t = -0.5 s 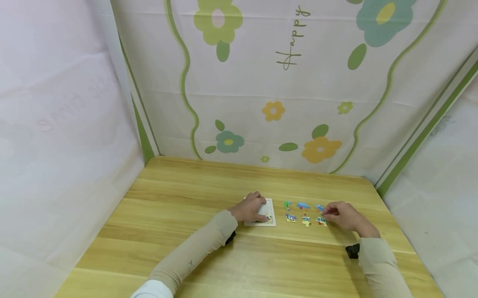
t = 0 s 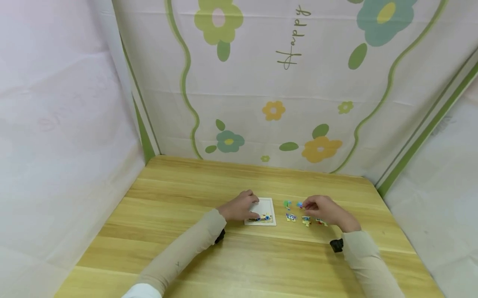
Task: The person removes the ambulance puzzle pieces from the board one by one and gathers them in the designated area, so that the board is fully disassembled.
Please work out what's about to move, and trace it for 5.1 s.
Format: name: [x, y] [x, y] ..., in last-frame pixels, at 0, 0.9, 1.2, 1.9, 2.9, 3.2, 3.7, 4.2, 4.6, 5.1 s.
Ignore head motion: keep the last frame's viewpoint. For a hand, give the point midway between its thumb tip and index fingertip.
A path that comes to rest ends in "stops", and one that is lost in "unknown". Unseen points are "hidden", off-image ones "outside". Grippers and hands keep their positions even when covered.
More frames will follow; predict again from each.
yellow puzzle piece with dark blue patch: [252, 219] [252, 219] [251, 217] [251, 217] [267, 216] [286, 218] [296, 231] stops
left hand: [260, 211] [248, 218] stops
right hand: [305, 212] [255, 216] [253, 217] [252, 215] [268, 214] [287, 216] [298, 228] [296, 228] [288, 223] [266, 220]

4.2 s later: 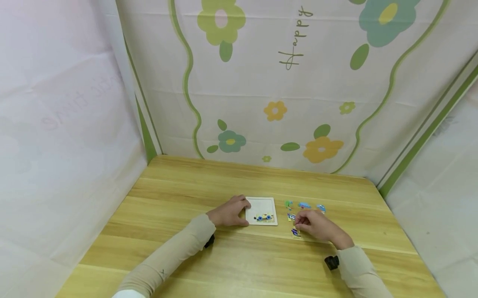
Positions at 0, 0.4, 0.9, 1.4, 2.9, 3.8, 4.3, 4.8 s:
puzzle piece with blue wheel and tab: [260, 219] [260, 219] [260, 219] [260, 219] [260, 218] [287, 216] [311, 225] [309, 233]
right hand: [297, 228] [289, 223] [267, 220] [265, 219] [265, 218] [292, 215] [318, 226] [315, 233]

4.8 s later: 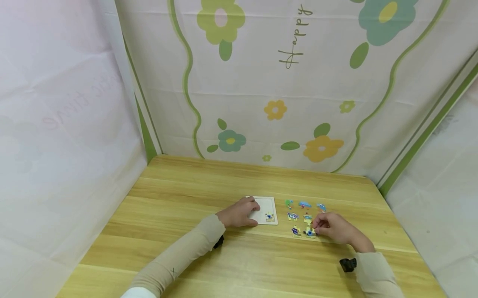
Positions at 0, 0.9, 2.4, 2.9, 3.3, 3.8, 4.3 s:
corner puzzle piece with blue wheel: [270, 217] [270, 217] [269, 217] [270, 216] [275, 215] [306, 217] [329, 229]
right hand: [316, 232] [291, 217] [270, 216] [270, 214] [277, 212] [307, 214] [331, 226]

